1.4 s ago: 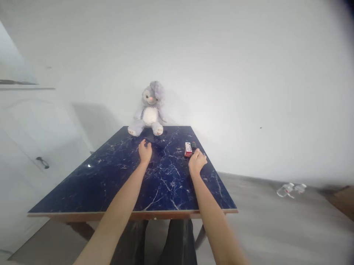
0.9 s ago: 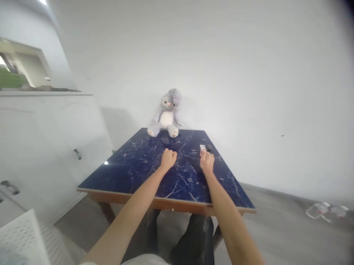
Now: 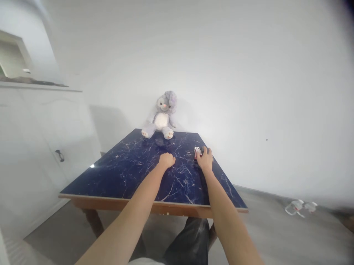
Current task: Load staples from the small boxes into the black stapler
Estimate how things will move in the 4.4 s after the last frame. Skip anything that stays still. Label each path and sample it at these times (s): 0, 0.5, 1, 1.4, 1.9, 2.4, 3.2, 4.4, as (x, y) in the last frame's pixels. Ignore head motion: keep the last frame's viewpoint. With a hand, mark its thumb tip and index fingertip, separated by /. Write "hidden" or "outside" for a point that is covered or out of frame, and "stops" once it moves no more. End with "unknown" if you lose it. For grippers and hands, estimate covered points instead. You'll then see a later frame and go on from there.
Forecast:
red and white staple box: (197, 152) (185, 153) (158, 154) (137, 155) (132, 158) (134, 156) (134, 147) (134, 147)
black stapler: (202, 150) (191, 151) (164, 152) (144, 155) (140, 157) (144, 155) stops
left hand: (175, 158)/(171, 160) (152, 148)/(152, 151) (159, 162)/(156, 146) (134, 158)/(140, 148) (130, 150)/(134, 150) (135, 166)/(136, 148) (137, 155)/(140, 146) (135, 151)/(138, 149)
right hand: (200, 153)/(204, 147) (193, 152)/(192, 149) (162, 153)/(162, 149) (140, 157)/(140, 149) (137, 159)/(139, 149) (141, 157)/(143, 151) (147, 155)/(148, 157) (150, 153)/(150, 154)

